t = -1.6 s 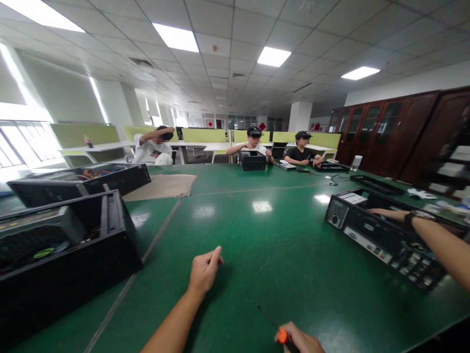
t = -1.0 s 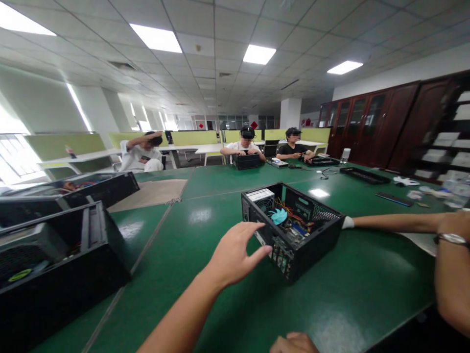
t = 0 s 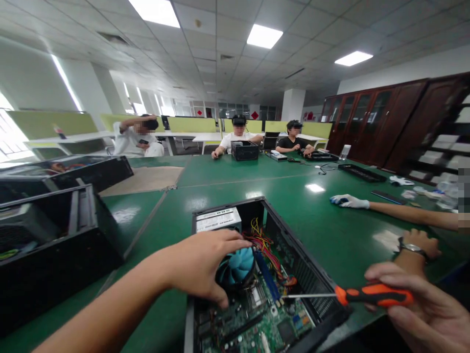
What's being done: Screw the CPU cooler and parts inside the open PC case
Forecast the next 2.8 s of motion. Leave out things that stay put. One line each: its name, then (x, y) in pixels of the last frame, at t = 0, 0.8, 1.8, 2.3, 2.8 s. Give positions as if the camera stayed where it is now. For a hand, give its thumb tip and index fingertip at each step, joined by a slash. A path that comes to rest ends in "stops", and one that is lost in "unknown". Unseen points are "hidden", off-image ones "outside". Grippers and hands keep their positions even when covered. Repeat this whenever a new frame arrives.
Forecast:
orange and black screwdriver: hidden (268, 253) (233, 280) (224, 287) (236, 268)
open PC case with teal fan and green motherboard: (258, 282) (258, 297) (258, 297) (258, 297) (240, 276)
left hand: (221, 317)/(229, 270) (221, 297)/(262, 251) (170, 320)/(183, 304) unknown

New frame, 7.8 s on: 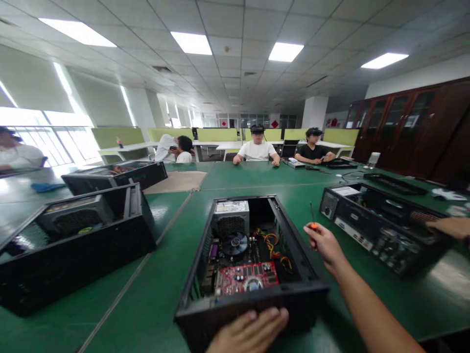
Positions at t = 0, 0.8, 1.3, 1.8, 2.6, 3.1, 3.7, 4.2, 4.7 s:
orange and black screwdriver: (314, 226) (287, 279) (264, 299) (231, 330) (310, 266) (263, 230) (257, 232) (258, 235) (226, 243)
open PC case with teal fan and green motherboard: (382, 228) (382, 228) (382, 228) (382, 228) (253, 236) (248, 257) (247, 256) (244, 254) (240, 255)
open PC case with black fan and red graphics card: (250, 267) (225, 161) stops
left hand: (264, 302)/(278, 284) (208, 237)/(200, 253) (213, 237)/(207, 254) (210, 233)/(207, 249) (249, 266)/(240, 262) (240, 305)/(231, 304) (239, 309)/(233, 307) stops
right hand: (303, 228)/(305, 229) (278, 285)/(280, 285) unknown

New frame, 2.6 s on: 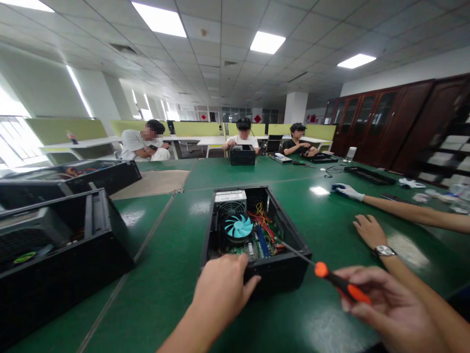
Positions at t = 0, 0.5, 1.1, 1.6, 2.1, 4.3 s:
orange and black screwdriver: (325, 272) (267, 235) (260, 238) (260, 241) (227, 255) (344, 314)
open PC case with teal fan and green motherboard: (253, 240) (252, 266) (251, 266) (249, 265) (246, 268) (233, 160)
open PC case with black fan and red graphics card: (242, 156) (242, 156) (242, 156) (242, 156) (242, 156) (306, 202)
left hand: (255, 277)/(243, 272) (250, 326)/(239, 325) (250, 331)/(242, 328) (250, 329)/(242, 327) (249, 333)/(242, 327) (303, 220)/(296, 207)
right hand: (345, 293)/(342, 279) (271, 237)/(262, 237) (264, 239)/(255, 238) (262, 242)/(254, 241) (235, 254)/(223, 256) (356, 279)/(345, 257)

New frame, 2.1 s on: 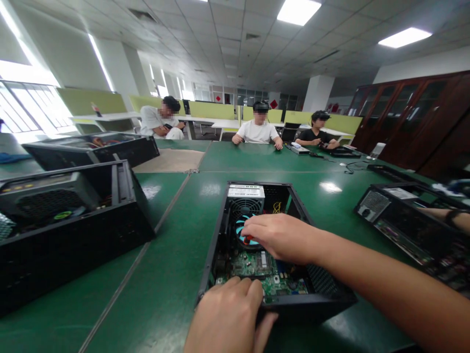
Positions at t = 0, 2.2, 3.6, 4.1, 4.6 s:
orange and black screwdriver: (248, 239) (375, 319) (289, 217) (286, 217) (262, 215)
open PC case with teal fan and green motherboard: (268, 255) (256, 141) stops
open PC case with black fan and red graphics card: (419, 230) (328, 196) hidden hidden (283, 284)
left hand: (267, 317)/(259, 309) (325, 214)/(317, 199) unknown
right hand: (256, 239)/(243, 239) (393, 285)/(379, 259) (293, 218)/(282, 210) (287, 219)/(277, 211) (269, 217)/(257, 208)

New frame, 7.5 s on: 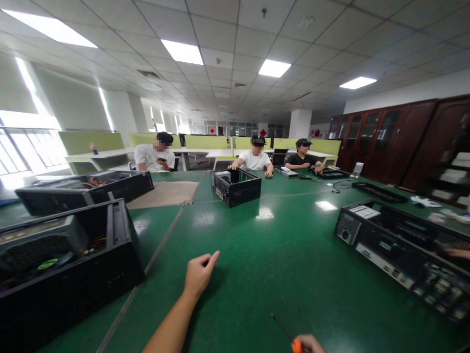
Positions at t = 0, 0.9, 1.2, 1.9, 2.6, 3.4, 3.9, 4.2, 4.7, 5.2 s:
orange and black screwdriver: (295, 343) (311, 346) (368, 322) (283, 273) (255, 290) (256, 287) (257, 285) (232, 271) hidden hidden
open PC case with teal fan and green motherboard: (404, 255) (279, 219) (279, 252) (274, 309) (266, 306) (256, 300) (241, 238) (225, 182) stops
left hand: (219, 252)/(213, 270) (276, 237)/(271, 226) (275, 291)/(260, 287) (254, 251)/(240, 264) (247, 247)/(232, 262) (222, 239)/(206, 258) (210, 235)/(199, 254) (230, 239)/(219, 255) (234, 238)/(220, 253) (240, 272)/(230, 290)
right hand: (316, 341)/(308, 319) (320, 334)/(314, 317) (408, 338)/(408, 320) (288, 276)/(276, 269) (267, 292)/(253, 289) outside/(290, 349) (240, 275)/(241, 266) (234, 272)/(228, 266) unknown

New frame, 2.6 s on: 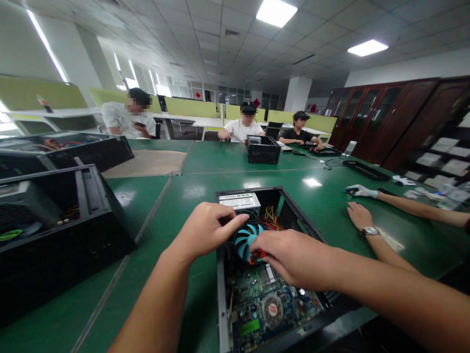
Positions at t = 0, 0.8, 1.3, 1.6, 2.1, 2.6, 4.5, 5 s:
orange and black screwdriver: (256, 258) (253, 254) (252, 252) (227, 240) hidden hidden hidden (356, 243)
open PC case with teal fan and green motherboard: (272, 275) (276, 277) (243, 208) (223, 143) stops
open PC case with black fan and red graphics card: (263, 150) (263, 150) (263, 150) (263, 150) (263, 150) (263, 150) (286, 255) (289, 258)
left hand: (247, 218)/(230, 233) (219, 210)/(201, 229) (205, 205)/(192, 225) (228, 210)/(216, 226) (231, 209)/(216, 224) (236, 242)/(225, 257) (260, 243)/(262, 230) (262, 213)/(263, 205)
right hand: (267, 259)/(253, 258) (312, 340)/(297, 311) (236, 244)/(236, 236) (229, 241)/(222, 236) unknown

